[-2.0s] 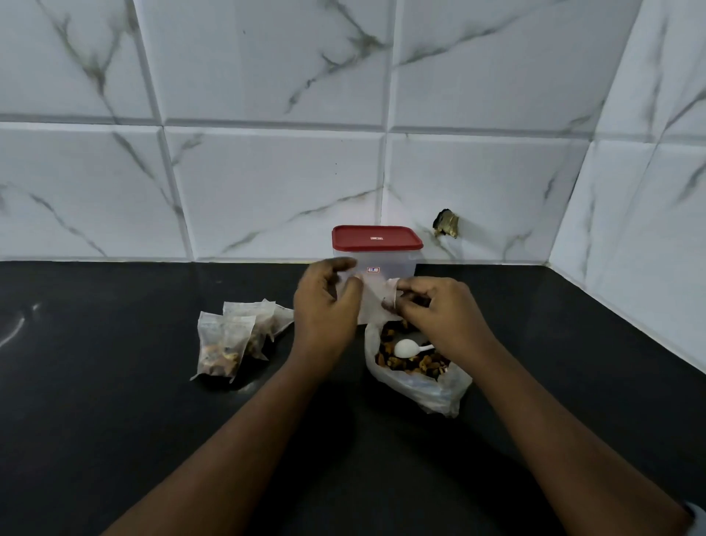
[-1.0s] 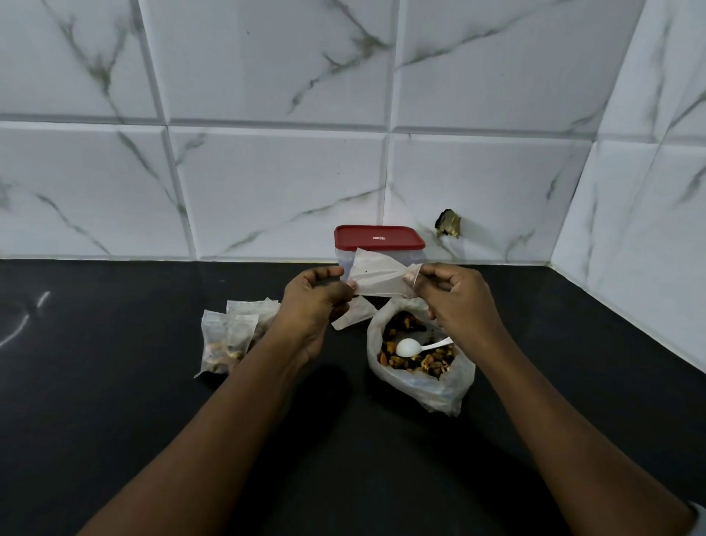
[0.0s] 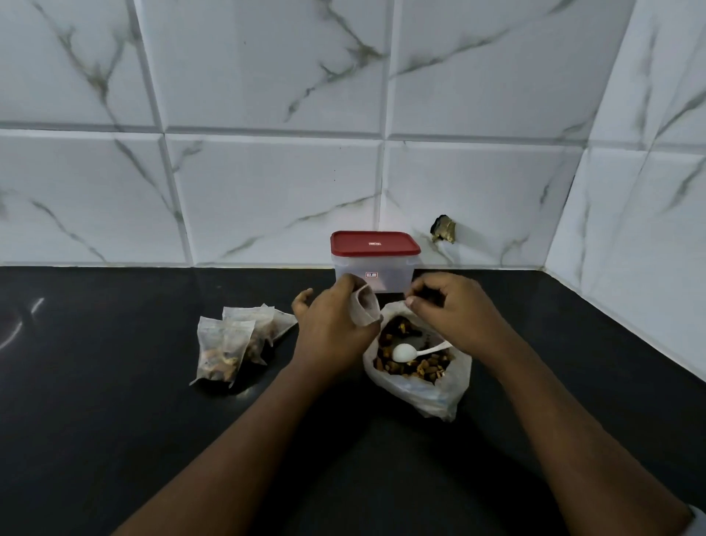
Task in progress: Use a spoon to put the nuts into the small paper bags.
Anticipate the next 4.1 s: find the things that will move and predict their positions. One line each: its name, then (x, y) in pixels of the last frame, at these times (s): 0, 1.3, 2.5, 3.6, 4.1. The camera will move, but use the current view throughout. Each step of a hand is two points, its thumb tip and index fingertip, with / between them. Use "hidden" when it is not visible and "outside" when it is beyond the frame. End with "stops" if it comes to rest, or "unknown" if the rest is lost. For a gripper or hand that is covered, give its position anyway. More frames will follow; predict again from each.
white plastic spoon: (415, 353) (413, 332) (413, 339) (407, 345) (416, 324)
left hand: (379, 312)/(366, 293) (372, 327)/(363, 302) (373, 326)/(365, 302) (375, 325)/(366, 303) (380, 327)/(368, 301)
right hand: (408, 301)/(403, 298) (427, 321)/(416, 326) (420, 331)/(419, 343) (409, 337)/(418, 352) (424, 318)/(421, 333)

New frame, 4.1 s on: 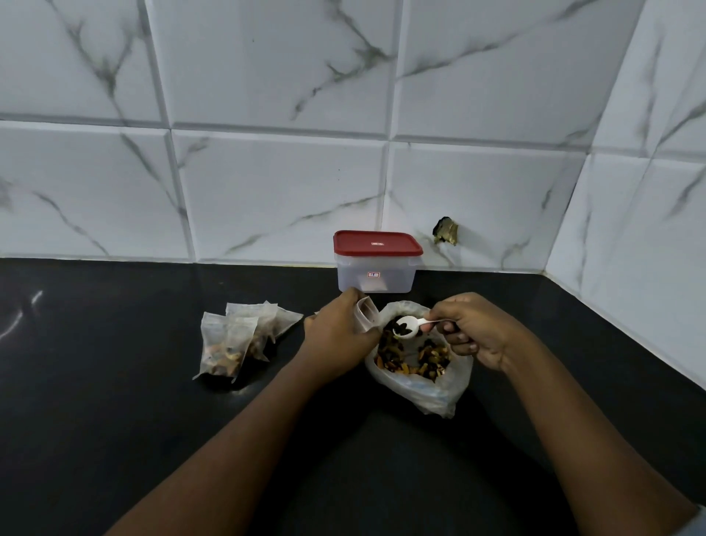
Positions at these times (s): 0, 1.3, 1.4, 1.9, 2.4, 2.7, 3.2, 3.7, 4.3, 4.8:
white plastic spoon: (418, 324) (417, 333) (411, 321) (409, 335) (411, 330) (400, 303) (386, 301) (406, 328) (411, 333) (395, 340)
left hand: (382, 326)/(371, 301) (368, 328)/(366, 301) (369, 329)/(367, 300) (372, 329)/(369, 301) (372, 328)/(368, 302) (375, 329)/(369, 303) (373, 331)/(370, 307) stops
right hand: (426, 319)/(423, 333) (424, 325)/(418, 336) (420, 320)/(407, 320) (419, 332)/(410, 337) (423, 325)/(429, 337) (415, 303)/(405, 307) (403, 307)/(392, 300) (420, 325)/(406, 324) (423, 331)/(412, 336) (406, 331)/(400, 342)

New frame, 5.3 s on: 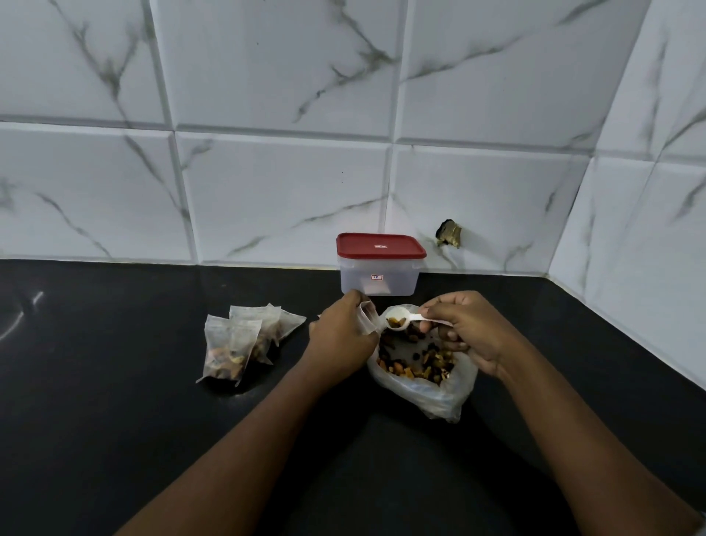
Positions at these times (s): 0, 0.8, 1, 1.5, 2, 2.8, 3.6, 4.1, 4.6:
white plastic spoon: (408, 317) (412, 323) (394, 359) (424, 334) (413, 347) (386, 315) (419, 336) (404, 352) (413, 323)
right hand: (425, 313)/(416, 317) (428, 323)/(414, 318) (415, 355)/(396, 355) (432, 330)/(421, 334) (423, 335)/(413, 341) (405, 313)/(393, 310) (433, 332)/(418, 329) (416, 343)/(411, 354) (428, 320)/(420, 324)

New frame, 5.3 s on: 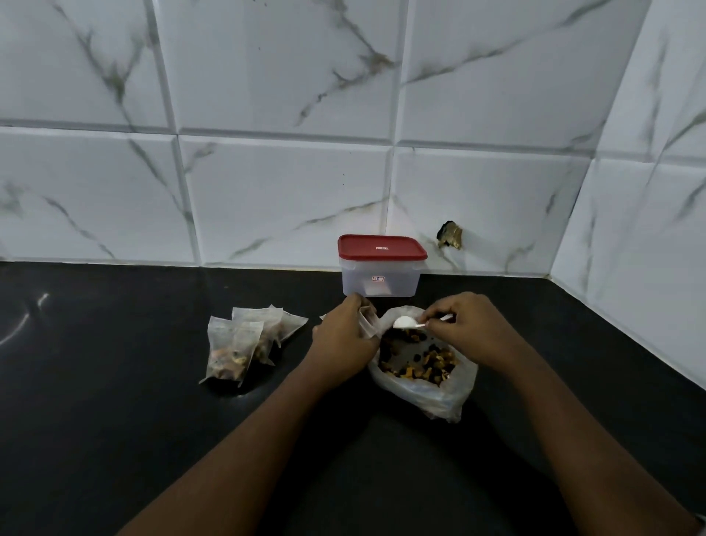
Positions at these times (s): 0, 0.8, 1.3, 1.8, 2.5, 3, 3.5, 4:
white plastic spoon: (414, 323) (417, 323) (412, 339) (407, 347) (387, 318) (404, 348) (405, 349) (420, 355)
right hand: (428, 321)/(416, 317) (427, 326)/(417, 323) (425, 338)/(414, 340) (419, 333)/(412, 345) (406, 318)/(395, 315) (423, 343)/(407, 343) (423, 343)/(408, 344) (438, 346)/(422, 349)

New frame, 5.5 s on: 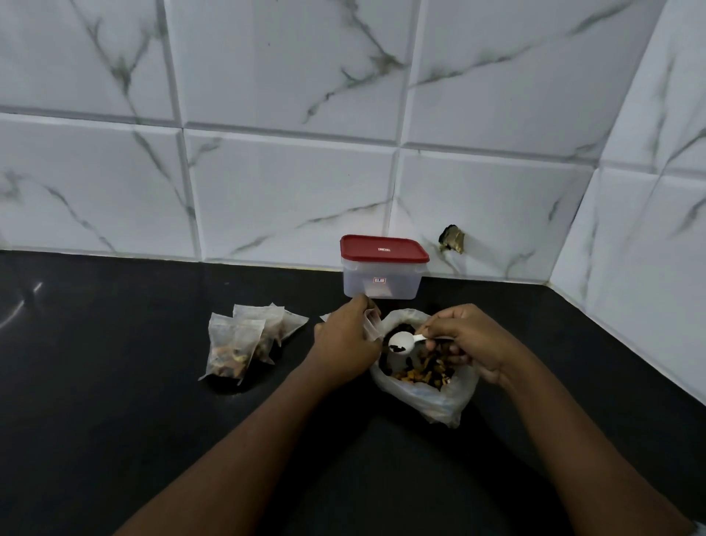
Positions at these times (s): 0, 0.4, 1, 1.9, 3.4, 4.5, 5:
white plastic spoon: (411, 339) (384, 332) (401, 355) (399, 354) (422, 339) (405, 309) (401, 294)
left hand: (380, 339)/(381, 314) (378, 341)/(379, 318) (379, 340)/(381, 312) (380, 341)/(381, 314) (380, 341)/(380, 314) (379, 338)/(379, 314) (389, 330)/(373, 299)
right hand: (426, 334)/(418, 341) (399, 337)/(385, 329) (416, 357)/(400, 350) (413, 346)/(406, 357) (435, 339)/(420, 336) (421, 311)/(410, 307) (417, 301)/(409, 292)

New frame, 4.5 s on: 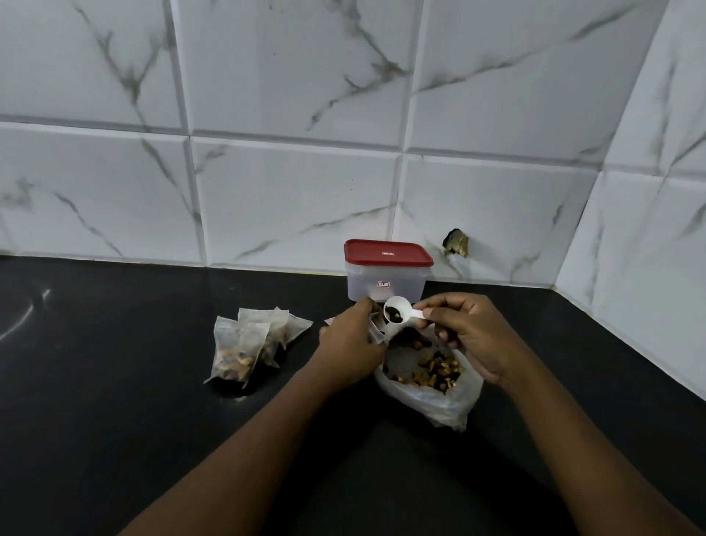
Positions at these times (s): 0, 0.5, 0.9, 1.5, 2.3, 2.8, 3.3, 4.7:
white plastic spoon: (409, 312) (405, 296) (422, 333) (425, 355) (418, 315) (416, 323) (426, 348) (412, 345)
left hand: (384, 341)/(384, 317) (394, 333)/(377, 302) (389, 342)/(379, 318) (382, 339)/(381, 318) (392, 342)/(386, 316) (386, 341)/(383, 319) (384, 340)/(380, 317) (382, 340)/(377, 311)
right hand: (425, 314)/(414, 310) (422, 304)/(413, 295) (432, 332)/(420, 327) (431, 344)/(430, 353) (434, 314)/(422, 314) (431, 325)/(418, 318) (439, 345)/(425, 343) (427, 338)/(418, 343)

